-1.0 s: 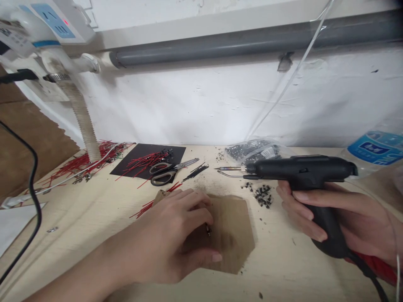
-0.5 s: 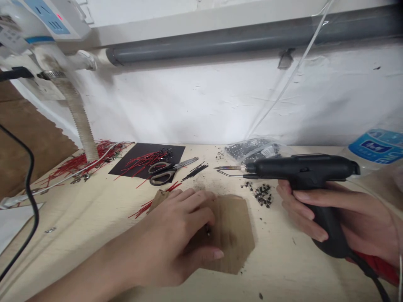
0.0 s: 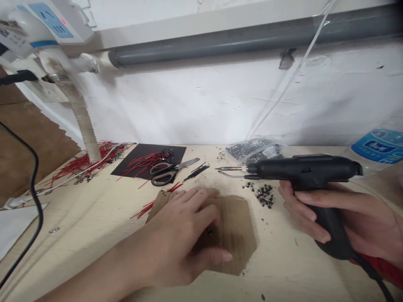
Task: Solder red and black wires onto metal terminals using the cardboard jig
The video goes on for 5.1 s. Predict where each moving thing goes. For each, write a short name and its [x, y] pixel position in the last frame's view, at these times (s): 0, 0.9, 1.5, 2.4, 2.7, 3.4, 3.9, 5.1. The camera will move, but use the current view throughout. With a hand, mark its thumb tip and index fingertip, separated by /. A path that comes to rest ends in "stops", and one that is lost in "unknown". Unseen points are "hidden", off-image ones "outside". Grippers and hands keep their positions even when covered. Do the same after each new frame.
brown cardboard jig: [212, 231] [212, 231] [214, 225] [214, 209] stops
small metal terminal: [210, 232] [209, 229] [214, 223] [220, 208] stops
left hand: [230, 258]/[215, 233] [227, 276]/[216, 230] [217, 267]/[222, 223] [197, 198]/[208, 193] [184, 192]/[195, 192] [190, 195]/[188, 202] [179, 199]/[182, 200] [195, 200]/[191, 206]

